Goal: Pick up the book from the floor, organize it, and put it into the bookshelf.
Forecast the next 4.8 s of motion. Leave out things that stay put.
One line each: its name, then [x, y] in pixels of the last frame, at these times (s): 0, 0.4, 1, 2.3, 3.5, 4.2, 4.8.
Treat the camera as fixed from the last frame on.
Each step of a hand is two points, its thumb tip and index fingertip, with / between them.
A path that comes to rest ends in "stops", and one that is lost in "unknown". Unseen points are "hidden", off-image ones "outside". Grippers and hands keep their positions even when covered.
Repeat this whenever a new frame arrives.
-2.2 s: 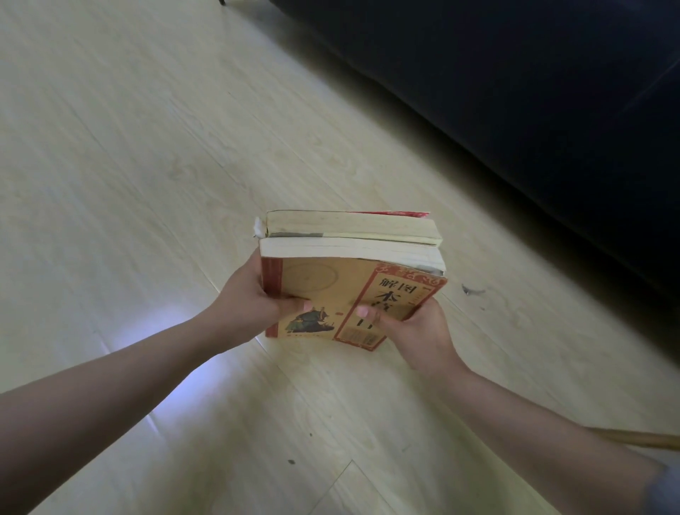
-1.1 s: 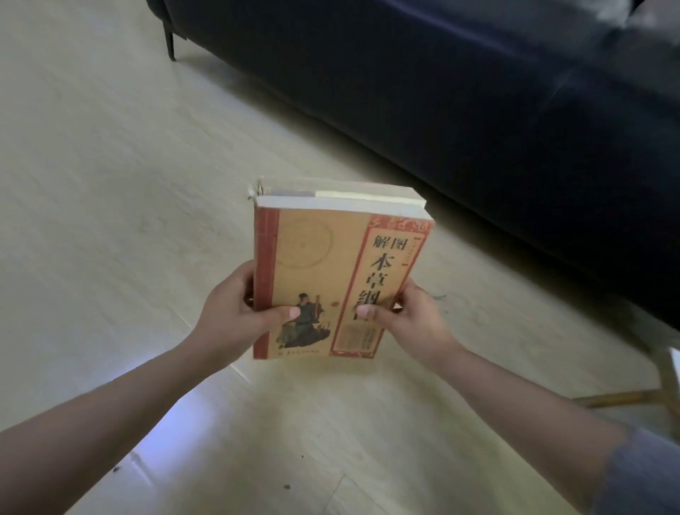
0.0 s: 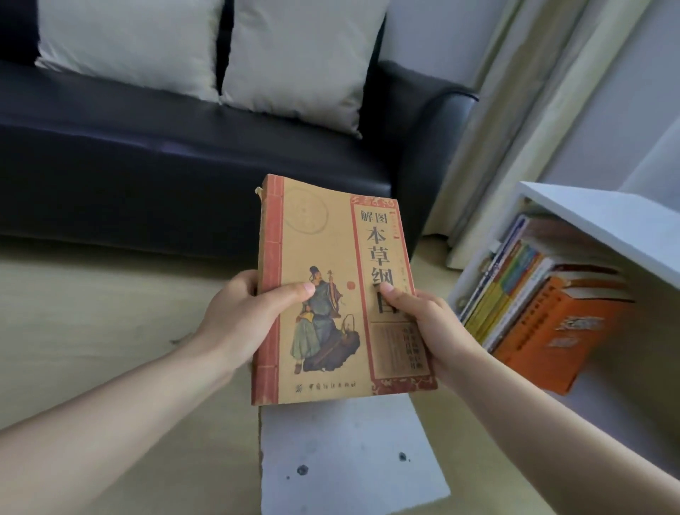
tan illustrated book with red spine: [338, 292] [493, 320] [538, 400] [593, 376] [597, 362] [592, 357] [591, 356]
thick cream book with red lettering: hidden hidden [508, 328] [597, 318] [571, 327] [564, 324] [564, 327]
left hand: [311, 285]/[301, 277] [477, 305]/[450, 291] [527, 390]/[500, 376] [558, 384]/[550, 364] [565, 373]/[556, 352] [563, 366]/[534, 364] [560, 369]/[538, 361]
right hand: [379, 287]/[368, 298] [524, 313]/[507, 309] [554, 404]/[544, 392] [630, 390]/[659, 380] [593, 366]/[600, 375] [578, 367]/[600, 380] [579, 365]/[594, 380]

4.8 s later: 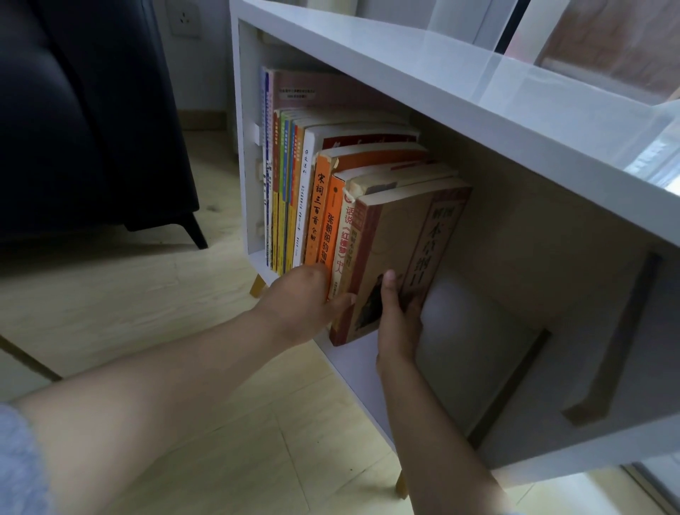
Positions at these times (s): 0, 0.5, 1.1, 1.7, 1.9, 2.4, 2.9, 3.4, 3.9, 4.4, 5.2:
tan illustrated book with red spine: [393, 258] [395, 259] [360, 260] stops
left hand: [357, 289]/[331, 288] [325, 297]/[318, 292] [247, 262]/[245, 256] unknown
right hand: [385, 273]/[412, 281] [381, 298]/[380, 300] [325, 278]/[321, 263] unknown

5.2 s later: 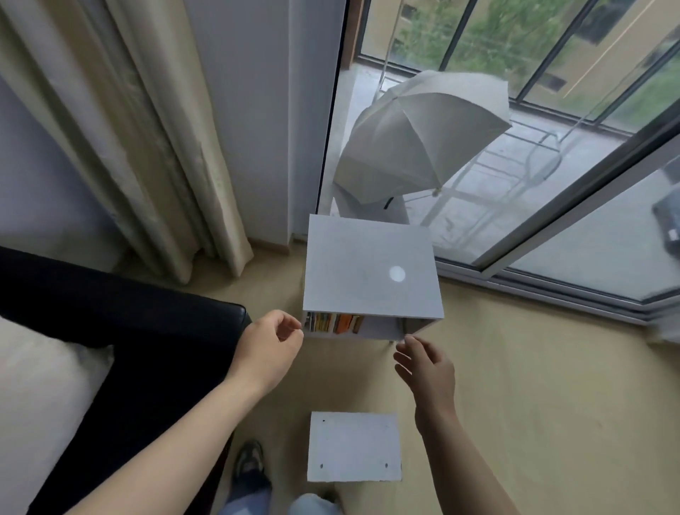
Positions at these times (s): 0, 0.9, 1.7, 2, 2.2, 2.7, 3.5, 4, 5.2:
tan illustrated book with red spine: [359, 324] [359, 324] [359, 324] [359, 324] [359, 324] [360, 315] [366, 315] [373, 332] [369, 309]
left hand: [299, 325]/[300, 323] [298, 249]/[298, 249] [341, 294]/[341, 292] [359, 319]/[359, 317] [362, 331]/[363, 329] [352, 341]/[353, 339] [349, 340]/[350, 338] [349, 343]/[351, 341] [361, 315]/[356, 313]
right hand: [409, 340]/[403, 339] [371, 247]/[368, 247] [374, 286]/[371, 283] [393, 312]/[391, 309] [392, 332]/[391, 328] [363, 325]/[366, 314] [369, 319]/[375, 315] [383, 331]/[387, 328] [398, 271]/[397, 264]

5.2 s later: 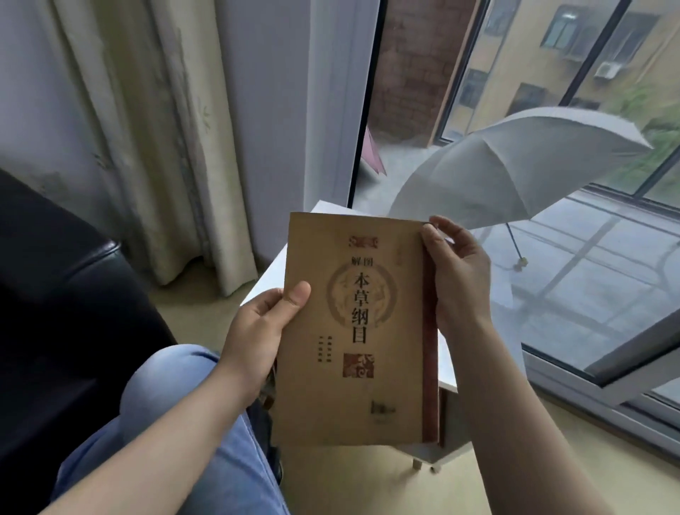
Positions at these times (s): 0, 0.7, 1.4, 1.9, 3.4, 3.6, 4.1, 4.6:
tan illustrated book with red spine: [359, 329] [343, 302] [389, 299] [343, 307] [339, 307] [338, 308] [334, 308] [411, 297]
left hand: [310, 288]/[315, 303] [325, 246]/[334, 268] [338, 256]/[354, 257] [277, 285]/[294, 293] [262, 251]/[295, 270] [249, 248]/[278, 259] [247, 247]/[288, 258] [356, 235]/[387, 256]
right hand: [424, 226]/[425, 216] [362, 244]/[349, 267] [443, 260]/[429, 271] [369, 260]/[365, 277] [384, 267]/[368, 284] [382, 268]/[365, 283] [380, 271]/[362, 283] [442, 253]/[420, 274]

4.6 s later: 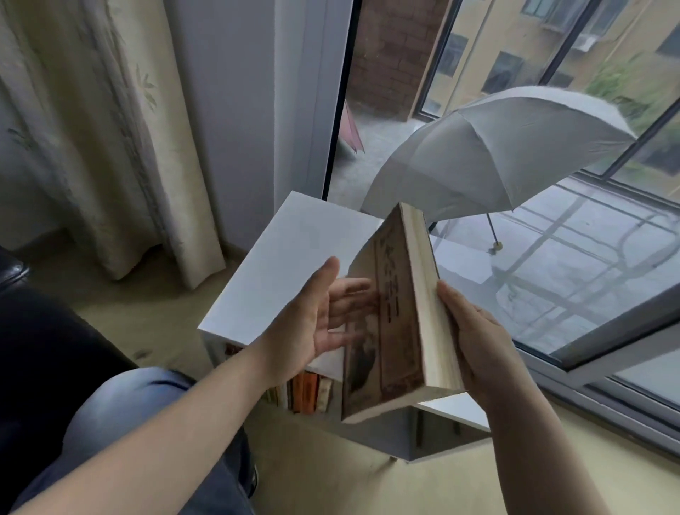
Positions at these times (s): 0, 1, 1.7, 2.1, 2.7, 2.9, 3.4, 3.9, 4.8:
tan illustrated book with red spine: [398, 319] [413, 387] outside [353, 480] [352, 417] [350, 410] [346, 403] [344, 392] [347, 389]
left hand: [339, 266]/[374, 282] [370, 335]/[352, 316] [354, 478]/[347, 457] [331, 455]/[319, 436] [335, 406]/[329, 414] [335, 402]/[327, 404] [331, 406]/[331, 402] [341, 392]/[330, 394] [343, 378]/[334, 387]
right hand: [438, 283]/[412, 305] [462, 415]/[439, 376] outside/[403, 491] [381, 460]/[376, 449] [348, 453]/[357, 434] [329, 458]/[340, 433] [329, 450]/[342, 425] [331, 427]/[335, 407] [327, 414]/[340, 397]

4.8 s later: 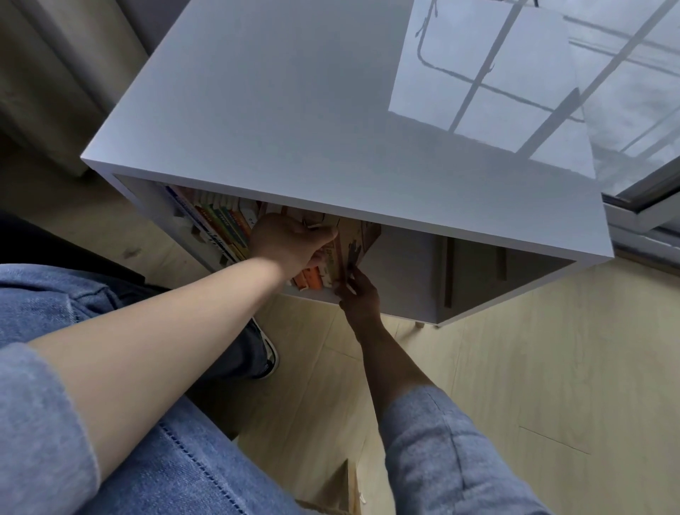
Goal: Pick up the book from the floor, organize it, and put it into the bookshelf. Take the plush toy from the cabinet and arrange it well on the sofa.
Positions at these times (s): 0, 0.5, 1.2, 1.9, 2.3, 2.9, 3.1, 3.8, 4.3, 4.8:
tan illustrated book with red spine: [348, 248] [349, 249] [319, 266] hidden hidden hidden hidden hidden hidden hidden
left hand: [336, 229]/[327, 243] [327, 239]/[314, 251] [220, 227]/[213, 200] outside unknown
right hand: [332, 284]/[346, 266] [334, 282]/[349, 265] [309, 283]/[326, 225] outside unknown

